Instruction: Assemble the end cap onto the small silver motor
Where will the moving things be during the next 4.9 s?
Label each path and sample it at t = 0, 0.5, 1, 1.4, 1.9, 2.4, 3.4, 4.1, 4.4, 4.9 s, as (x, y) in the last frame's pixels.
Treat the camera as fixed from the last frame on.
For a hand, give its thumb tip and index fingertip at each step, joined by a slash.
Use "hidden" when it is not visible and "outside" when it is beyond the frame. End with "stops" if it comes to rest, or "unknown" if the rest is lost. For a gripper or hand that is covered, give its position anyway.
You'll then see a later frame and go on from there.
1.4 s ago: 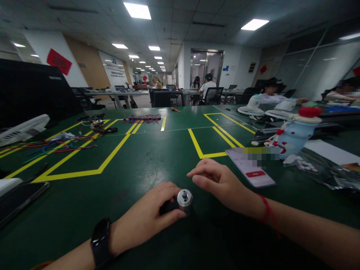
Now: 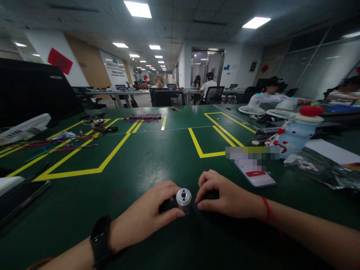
small metal ring end cap: (197, 205) (199, 206) (195, 192) (183, 194) (184, 194) (183, 194) (199, 206) (183, 195) stops
right hand: (200, 209)/(198, 204) (211, 163)/(209, 171) (198, 195)/(196, 193) (188, 195)/(184, 193) (202, 168)/(200, 173) (187, 196)/(185, 190) (212, 162)/(208, 167) (186, 198)/(182, 195) (200, 170)/(197, 172) (197, 182)/(197, 184)

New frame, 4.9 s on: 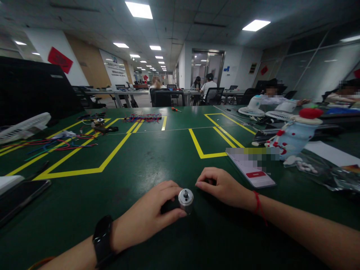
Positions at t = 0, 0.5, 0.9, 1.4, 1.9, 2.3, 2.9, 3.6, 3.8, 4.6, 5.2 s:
small metal ring end cap: (186, 194) (195, 183) (198, 206) (199, 207) (184, 195) (186, 194) (186, 187) (200, 205) stops
right hand: (199, 182)/(198, 184) (197, 188)/(195, 188) (202, 206)/(195, 203) (203, 206)/(199, 199) (188, 198)/(183, 193) (203, 173)/(201, 175) (191, 188)/(187, 186) (208, 176)/(200, 174) (206, 191)/(201, 185) (202, 172)/(197, 171) (196, 186)/(194, 182)

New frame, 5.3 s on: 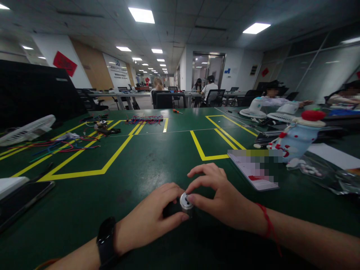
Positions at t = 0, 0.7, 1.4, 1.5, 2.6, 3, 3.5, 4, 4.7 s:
small metal ring end cap: (187, 197) (201, 207) (186, 200) (187, 196) (188, 198) (186, 199) (202, 210) (202, 208) (186, 198)
right hand: (192, 195)/(190, 190) (206, 207)/(201, 203) (189, 205)/(186, 199) (190, 202)/(187, 196) (201, 185)/(200, 188) (190, 199)/(188, 193) (207, 216)/(202, 211) (207, 201)/(205, 195) (190, 200)/(187, 197)

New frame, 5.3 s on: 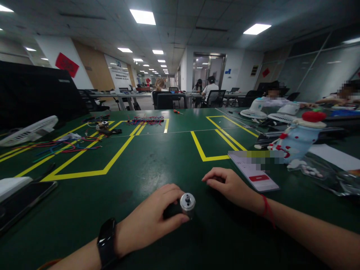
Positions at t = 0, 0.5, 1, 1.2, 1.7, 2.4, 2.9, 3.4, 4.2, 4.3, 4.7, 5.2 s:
small metal ring end cap: (188, 199) (188, 199) (203, 209) (202, 210) (202, 210) (187, 199) (188, 199) (188, 199) (199, 209) (201, 209) (201, 209) (188, 196)
right hand: (209, 181)/(203, 181) (199, 194)/(194, 187) (208, 215)/(201, 210) (209, 215)/(200, 212) (207, 213)/(201, 204) (192, 202)/(185, 199) (211, 163)/(206, 170) (196, 186)/(192, 183) (204, 212)/(196, 208) (205, 197)/(198, 195) (206, 214)/(200, 205) (193, 200)/(191, 197)

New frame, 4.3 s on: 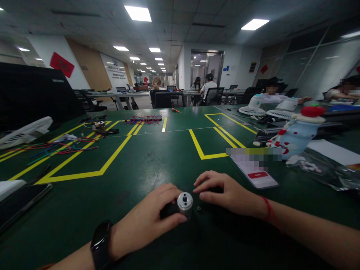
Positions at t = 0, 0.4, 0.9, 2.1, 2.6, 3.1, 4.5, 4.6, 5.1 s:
small metal ring end cap: (199, 208) (199, 208) (186, 196) (186, 198) (186, 192) (197, 210) (185, 199) stops
right hand: (203, 196)/(196, 194) (205, 214)/(198, 204) (190, 199)/(188, 196) (200, 186)/(199, 189) (190, 194)/(188, 191) (203, 215)/(198, 211) (206, 172)/(200, 174) (208, 168)/(205, 172) (196, 192)/(193, 188)

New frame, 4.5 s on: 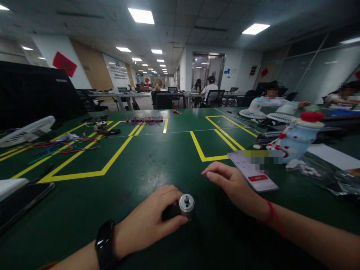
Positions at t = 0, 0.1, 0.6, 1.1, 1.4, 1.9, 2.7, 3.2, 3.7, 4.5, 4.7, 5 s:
small metal ring end cap: (187, 200) (187, 200) (187, 200) (197, 206) (200, 210) (198, 202) (187, 199) (202, 210) (202, 212) (185, 201) stops
right hand: (207, 174)/(202, 176) (209, 170)/(206, 174) (198, 194)/(194, 190) (201, 206)/(197, 203) (205, 215)/(200, 211) (202, 206)/(199, 201) (190, 203)/(188, 198) (206, 213)/(203, 210) (208, 217)/(204, 210) (193, 203)/(184, 201) (195, 199)/(187, 195) (205, 188)/(204, 192)

